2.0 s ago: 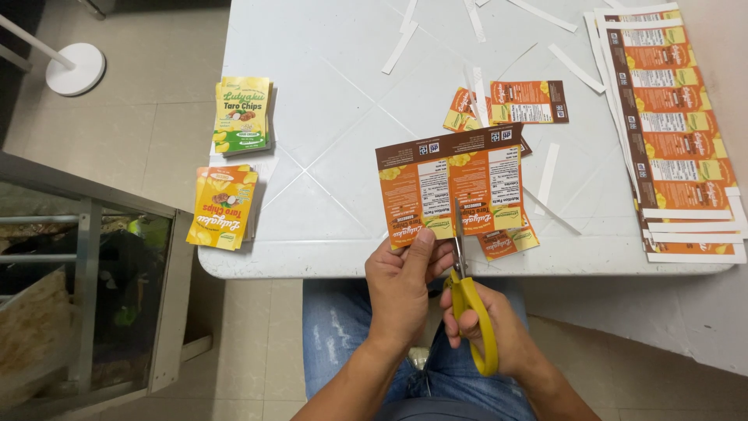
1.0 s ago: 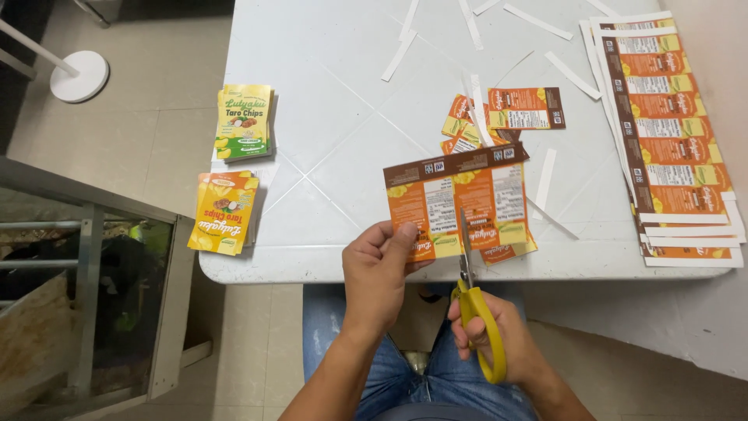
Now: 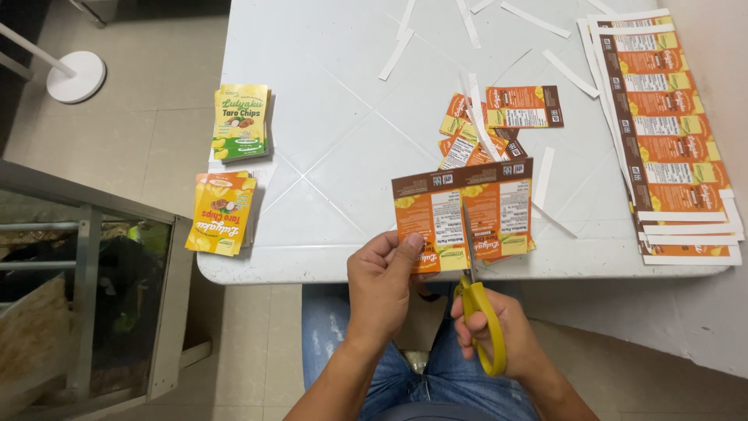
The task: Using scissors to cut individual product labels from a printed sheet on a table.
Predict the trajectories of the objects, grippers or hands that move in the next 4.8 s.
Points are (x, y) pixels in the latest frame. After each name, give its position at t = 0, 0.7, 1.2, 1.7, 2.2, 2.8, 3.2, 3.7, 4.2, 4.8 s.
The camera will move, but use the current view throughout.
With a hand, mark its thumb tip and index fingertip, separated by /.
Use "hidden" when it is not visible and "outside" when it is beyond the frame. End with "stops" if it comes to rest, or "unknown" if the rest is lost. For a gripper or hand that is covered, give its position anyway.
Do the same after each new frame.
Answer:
yellow-handled scissors: (473, 288) (479, 284) (470, 274) (484, 320) (598, 294) (565, 229) (580, 276) (585, 265) (496, 301) (493, 294)
orange taro chips label 1: (431, 222) (438, 236) (431, 238) (407, 202) (487, 154) stops
orange taro chips label 2: (498, 209) (505, 224) (489, 209) (529, 158) stops
orange taro chips label 3: (509, 235) (509, 235) (509, 235) (509, 235) (509, 235) (511, 222) (516, 242) (516, 269) (429, 218) (440, 224)
left hand: (417, 238)/(427, 236) (425, 250)/(434, 251) (420, 250)/(429, 252) (400, 213)/(401, 206) (484, 237)/(477, 228) (477, 259)/(485, 244) (512, 295)/(517, 271) (466, 272)/(451, 238) (408, 232)/(412, 219) (416, 237)/(421, 224)
right hand: (468, 317)/(455, 315) (474, 314)/(455, 312) (457, 302)/(453, 304) (480, 351)/(474, 350) (550, 318)/(553, 316) (512, 257)/(535, 250) (530, 290)/(546, 289) (530, 291)/(551, 283) (516, 348)/(470, 323) (514, 345)/(469, 319)

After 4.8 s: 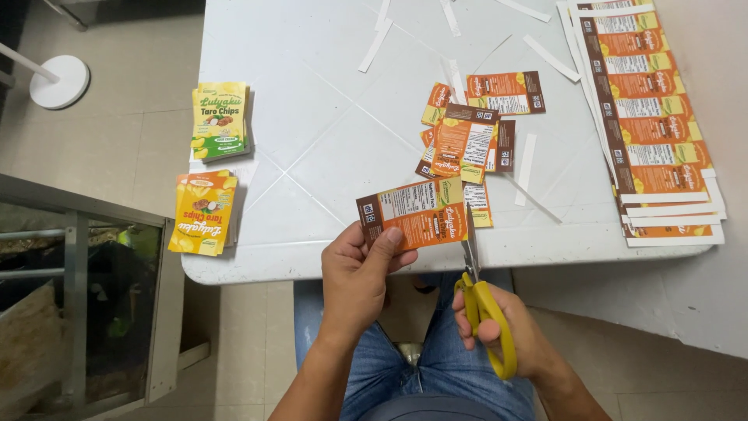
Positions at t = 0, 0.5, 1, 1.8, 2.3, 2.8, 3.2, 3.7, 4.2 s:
yellow-handled scissors: (476, 284) (475, 283) (475, 284) (474, 282) (479, 283) (480, 281) (484, 276) (606, 267) (588, 299)
orange taro chips label 3: (413, 215) (412, 216) (412, 217) (413, 216) (422, 228) (426, 234) (426, 235) (415, 216) (502, 106)
left hand: (395, 230)/(401, 217) (394, 231)/(400, 217) (396, 231)/(402, 217) (396, 231)/(402, 217) (406, 241)/(412, 229) (408, 246)/(414, 232) (410, 247)/(414, 233) (398, 227)/(406, 218) (434, 171)/(404, 147)
right hand: (496, 333)/(455, 309) (490, 333)/(454, 310) (483, 329)/(458, 312) (463, 311)/(459, 313) (482, 320)/(460, 308) (475, 315)/(460, 306) (468, 312)/(463, 306) (634, 300)/(560, 295) (618, 336)/(551, 317)

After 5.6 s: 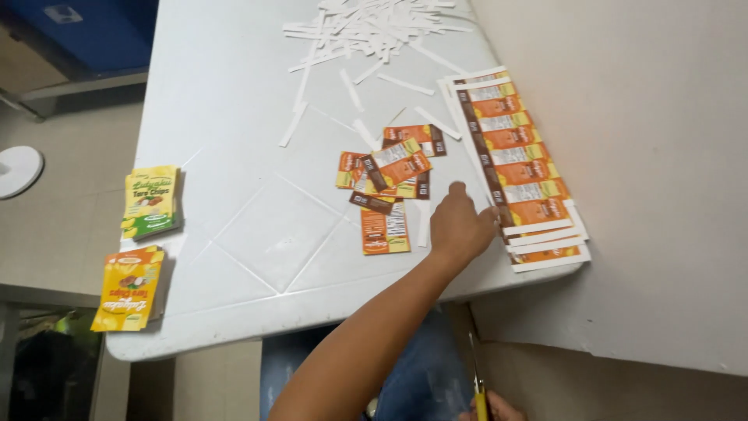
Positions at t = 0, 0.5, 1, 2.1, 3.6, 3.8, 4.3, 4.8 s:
yellow-handled scissors: hidden (531, 389) (543, 376) (573, 303) (415, 284) (380, 338) (372, 322) (370, 322)
printed strip of four orange labels: (510, 152) (510, 152) (503, 167) (402, 230) (227, 268) (207, 276) (219, 287) (216, 287)
left hand: (495, 210)/(468, 189) (497, 199)/(482, 196) (463, 210)/(470, 210) (436, 309)/(438, 310) (263, 285)/(274, 281) (248, 290)/(258, 282) (265, 303)/(272, 297) (265, 304)/(271, 305)

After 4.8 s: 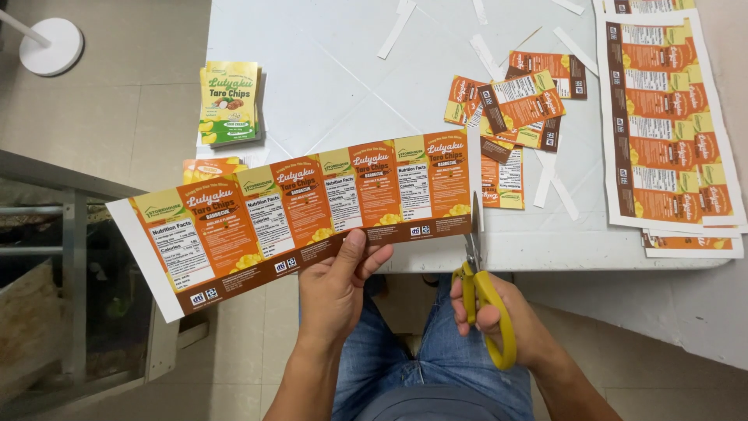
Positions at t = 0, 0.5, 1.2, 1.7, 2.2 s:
printed strip of four orange labels: (306, 208) (306, 209) (307, 211) (312, 212) (313, 231)
left hand: (360, 235)/(365, 238) (359, 237)/(365, 238) (360, 237)/(365, 234) (360, 239)/(362, 228) (366, 255)/(370, 250)
right hand: (493, 317)/(450, 300) (491, 316)/(451, 300) (473, 309)/(458, 304) (466, 306)/(457, 307) (487, 310)/(456, 303)

